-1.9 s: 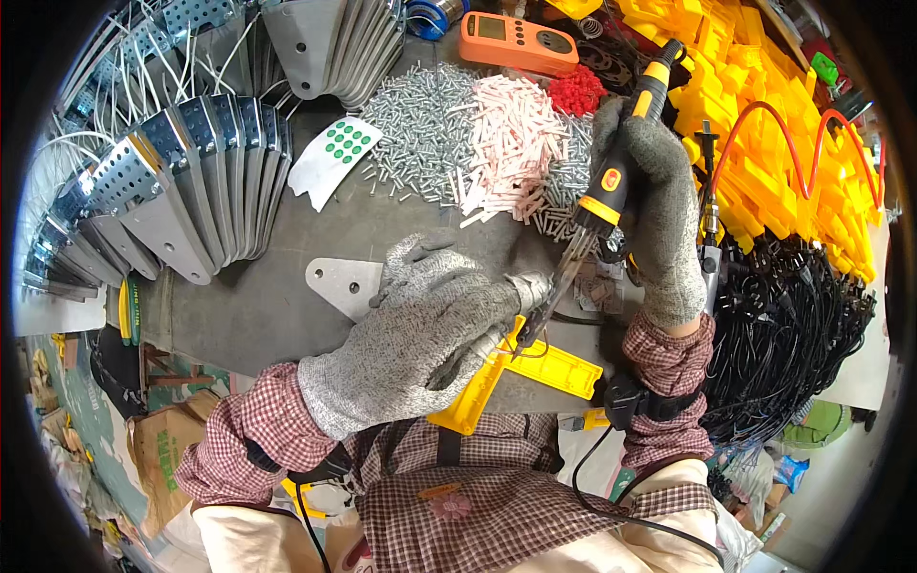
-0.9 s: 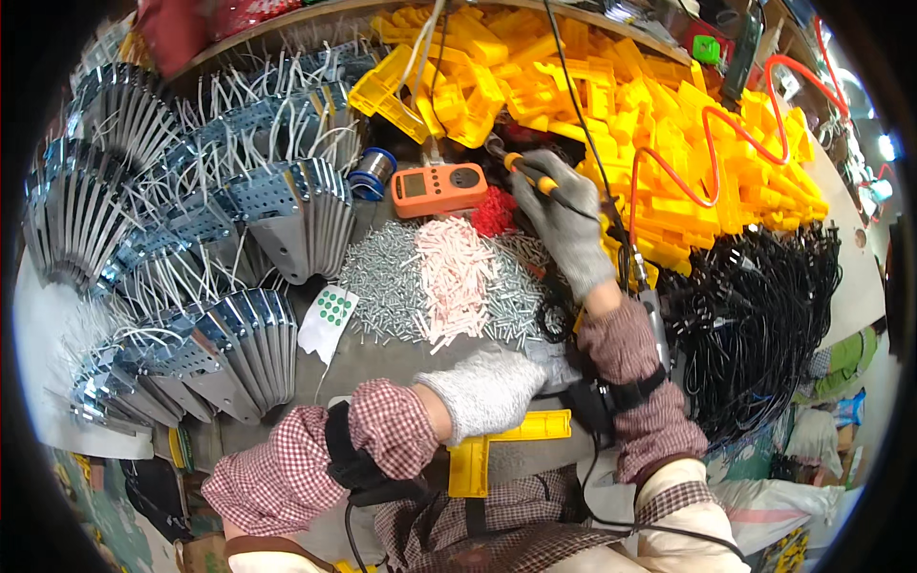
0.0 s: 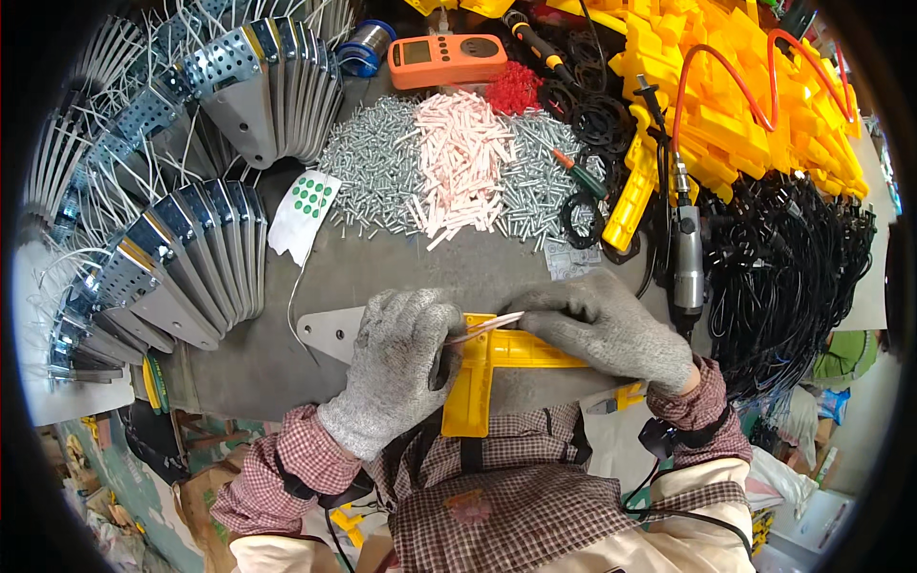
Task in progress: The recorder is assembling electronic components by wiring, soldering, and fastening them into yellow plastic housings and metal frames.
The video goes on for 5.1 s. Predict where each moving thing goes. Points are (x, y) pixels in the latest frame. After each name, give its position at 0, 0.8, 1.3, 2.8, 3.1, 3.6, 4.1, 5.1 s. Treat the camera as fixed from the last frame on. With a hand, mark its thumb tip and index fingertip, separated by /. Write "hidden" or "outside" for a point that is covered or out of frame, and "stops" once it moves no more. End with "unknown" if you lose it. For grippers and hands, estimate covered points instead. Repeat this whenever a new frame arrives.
yellow housing with metal heating plate: (437, 341) (463, 336) (415, 327) (462, 388) (462, 388) (462, 388) (418, 332) (414, 334)
yellow plastic housing cover: (636, 189) (636, 189) (636, 189) (636, 189) (636, 189) (636, 189) (636, 189) (646, 153)
black power cord: (648, 279) (648, 279) (611, 299) hidden (662, 307) (621, 279) (582, 298) (600, 285)
left hand: (450, 353)/(451, 323) (459, 358)/(469, 334) (434, 380)/(441, 357) (675, 206)/(689, 75) (629, 264)/(660, 110) (525, 303)/(494, 226) (455, 369)/(467, 337) (491, 410)/(468, 352)
right hand: (529, 324)/(519, 316) (491, 274)/(502, 272) (583, 181)/(594, 162) (495, 315)/(471, 285) (480, 296)/(478, 269) (615, 296)/(608, 261) (581, 314)/(566, 287) (606, 192)/(627, 167)

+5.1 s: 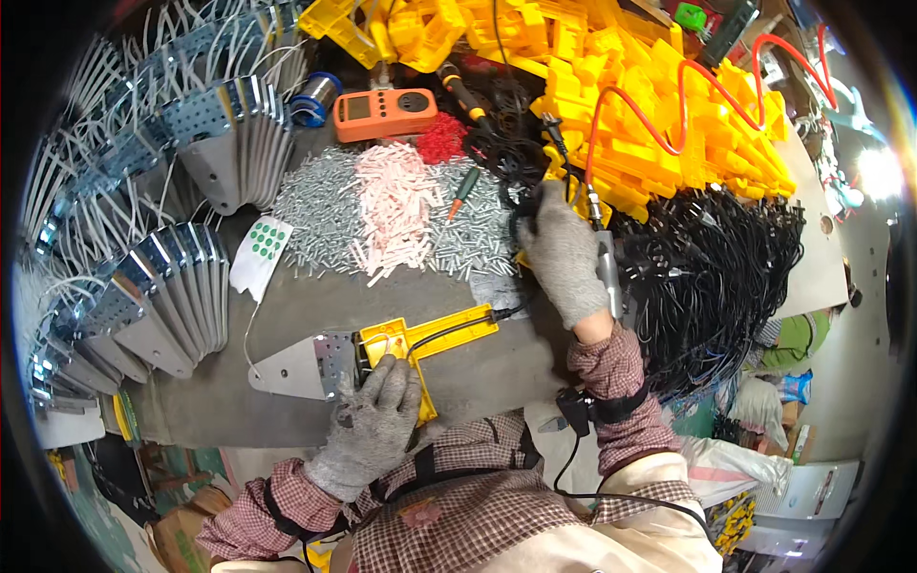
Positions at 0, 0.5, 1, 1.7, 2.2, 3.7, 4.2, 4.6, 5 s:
yellow housing with metal heating plate: (361, 360) (365, 358) (370, 353) (369, 355) (373, 355) (373, 346) stops
yellow plastic housing cover: (562, 186) (519, 205) (527, 195) (671, 238) (520, 335) (408, 349) stops
left hand: (437, 426)/(410, 374) (447, 428)/(413, 373) (443, 423)/(416, 371) (444, 426)/(414, 369) (439, 425)/(421, 372) (322, 217)/(310, 204) (313, 210)/(310, 198) (391, 442)/(408, 416) (392, 456)/(417, 427)
right hand: (527, 225)/(545, 201) (512, 244)/(535, 205) (517, 240)/(538, 223) (629, 272)/(611, 214) (470, 313)/(480, 275) (335, 202)/(339, 191) (352, 285)/(351, 277) (449, 411)/(437, 399) (455, 437)/(442, 421)

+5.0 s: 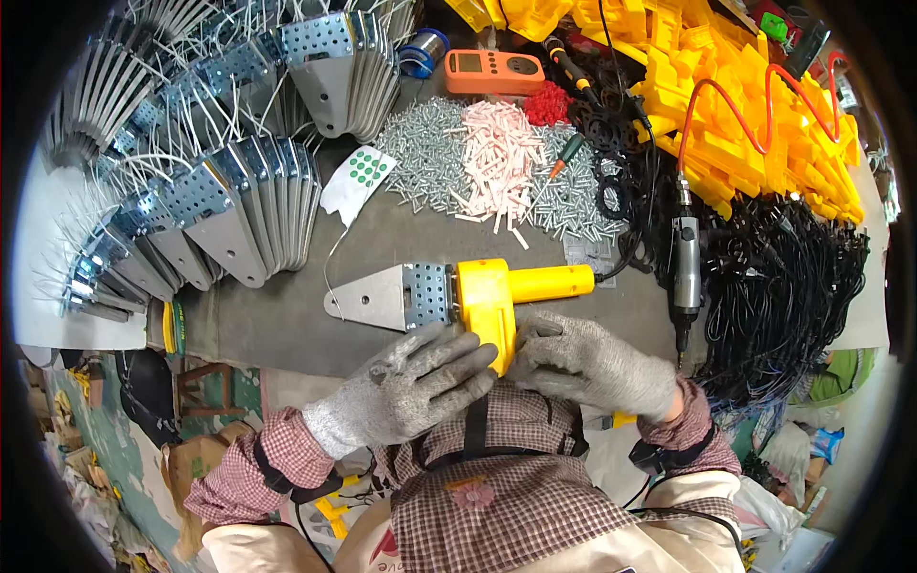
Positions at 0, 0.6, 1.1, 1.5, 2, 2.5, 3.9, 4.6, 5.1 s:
yellow housing with metal heating plate: (457, 294) (455, 294) (454, 297) (456, 312) (457, 312) (440, 306) (442, 293) (444, 301) (447, 305)
yellow plastic housing cover: (491, 299) (490, 304) (488, 307) (478, 339) (480, 323) (476, 311) (488, 358) (494, 375) (498, 383)
silver pneumatic screwdriver: (686, 266) (686, 266) (686, 266) (686, 266) (686, 266) (686, 266) (711, 262) (697, 236) (706, 239)
left hand: (454, 403)/(489, 375) (409, 167)/(410, 153) (431, 181)/(461, 156) (567, 264)/(589, 237) (513, 261)/(532, 231) (474, 258)/(478, 254) (557, 301)/(560, 261) (554, 309)/(565, 264) (559, 312)/(573, 263)
right hand: (526, 391)/(516, 371) (430, 151)/(434, 136) (577, 295)/(576, 282) (565, 308)/(570, 289) (568, 313)/(572, 295) (566, 301)/(564, 272) (756, 278)/(732, 199) (717, 254)/(672, 190) (745, 269)/(702, 175)

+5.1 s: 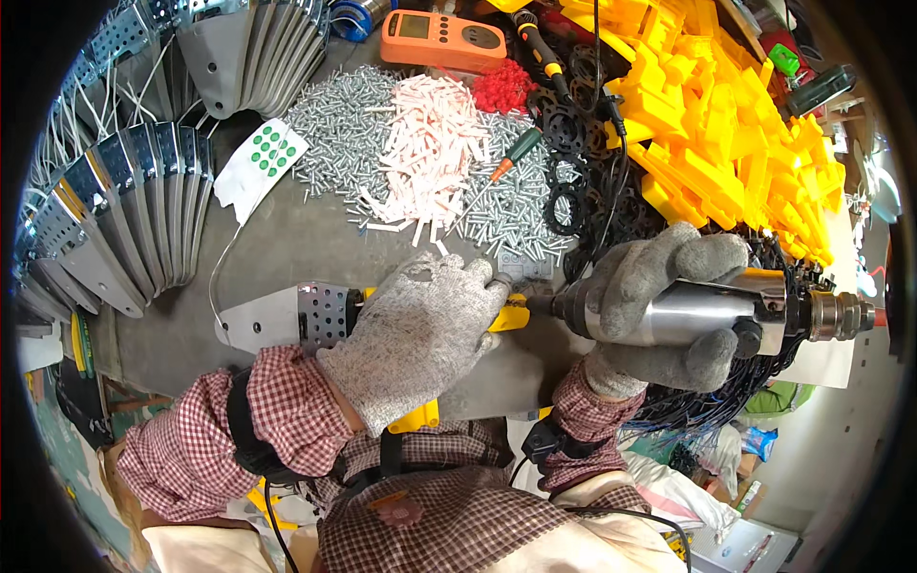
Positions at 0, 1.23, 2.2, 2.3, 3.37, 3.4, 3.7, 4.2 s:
yellow housing with metal heating plate: (358, 315) (394, 292) (359, 350) (367, 360) (398, 371) (398, 369) (413, 356) (399, 359)
yellow plastic housing cover: (415, 408) (443, 378) (413, 356) (416, 363) (367, 364) (366, 362) (374, 342) (361, 359)
black power cord: (609, 215) (609, 215) (609, 215) (609, 215) (153, 315) (155, 303) (172, 275) (172, 275)
silver pneumatic screwdriver: (691, 312) outside (656, 296) (662, 313) stops
left hand: (486, 342)/(507, 285) (480, 322)/(473, 272) (400, 377)/(391, 318) (408, 377)/(403, 322) (366, 417)/(355, 357) (365, 416)/(352, 353) (380, 403)/(376, 336) (415, 269)/(414, 235)
right hand: (728, 355)/(703, 228) outside/(475, 528) (648, 268)/(675, 255) (653, 214)/(681, 210) (291, 295)/(295, 276) (283, 297)/(290, 280) (585, 166)/(607, 145) (516, 254)/(528, 230)

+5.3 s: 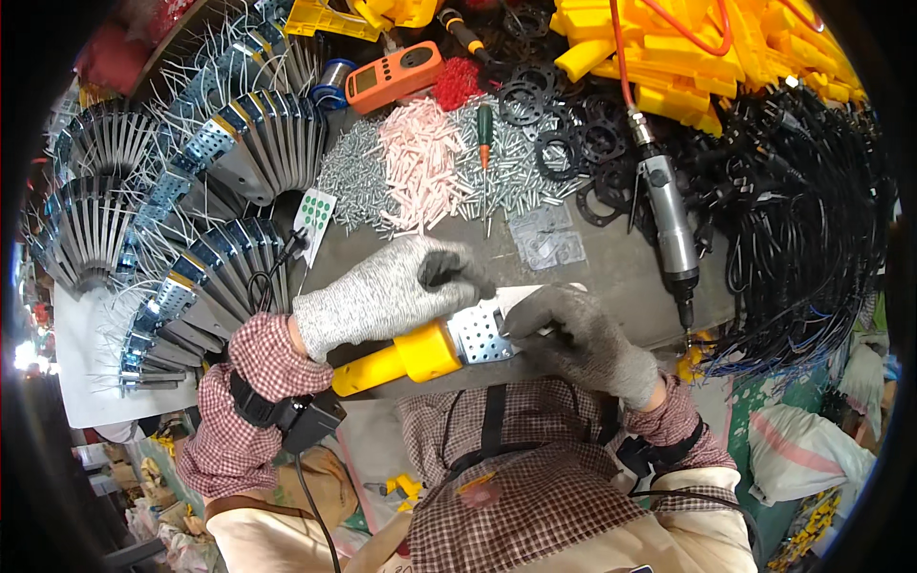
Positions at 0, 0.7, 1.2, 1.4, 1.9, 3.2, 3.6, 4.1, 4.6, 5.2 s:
yellow housing with metal heating plate: (453, 341) (450, 347) (450, 346) (454, 341) (445, 329) (436, 331) (437, 333) (438, 329) (436, 329) (428, 333)
yellow plastic housing cover: (423, 352) (420, 355) (438, 357) (443, 356) (435, 346) (430, 352) (437, 355) (429, 341) (425, 350) (420, 351)
silver pneumatic screwdriver: (668, 218) (668, 218) (668, 218) (668, 218) (663, 207) (540, 251) (534, 257) (544, 231) (523, 228) (505, 231)
left hand: (473, 299)/(475, 295) (461, 320)/(464, 305) (471, 383)/(465, 310) (475, 377)/(459, 311) (468, 354)/(445, 315) (452, 352)/(432, 307) (471, 358)/(436, 303) (434, 324)/(430, 300) (433, 334)/(429, 298) (459, 353)/(438, 277)
right hand: (522, 347)/(512, 328) (514, 349)/(504, 334) (491, 346)/(485, 332) (481, 358)/(472, 340) (667, 259)/(690, 198) (596, 209)/(586, 193) (590, 218)/(570, 202) (590, 194)/(568, 169) (605, 209)/(565, 159) (566, 194)/(536, 159)

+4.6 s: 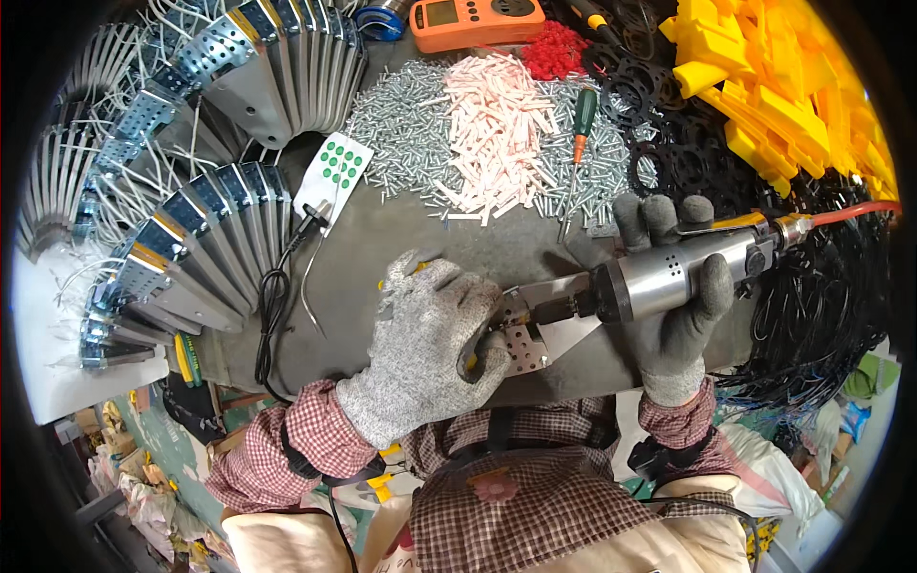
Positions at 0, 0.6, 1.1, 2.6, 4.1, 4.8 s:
yellow housing with metal heating plate: (487, 337) (484, 344) (498, 373) (496, 346) (610, 341) (471, 274)
yellow plastic housing cover: (470, 358) (472, 364) (466, 390) (467, 373) (569, 356) (464, 255)
black power cord: (271, 308) (271, 308) (271, 308) (271, 308) (325, 312) (636, 58)
silver pneumatic screwdriver: (666, 276) (645, 271) (722, 310) (678, 333) (770, 335) (770, 335)
left hand: (487, 343)/(489, 302) (520, 373)/(516, 285) (403, 418)/(393, 385) (408, 402)/(405, 344) (493, 423)/(502, 385) (624, 287)/(596, 230)
right hand: (725, 270)/(694, 198) (697, 242)/(661, 184) (785, 289)/(776, 231) (716, 312)/(699, 267) (309, 218)/(301, 214) outside

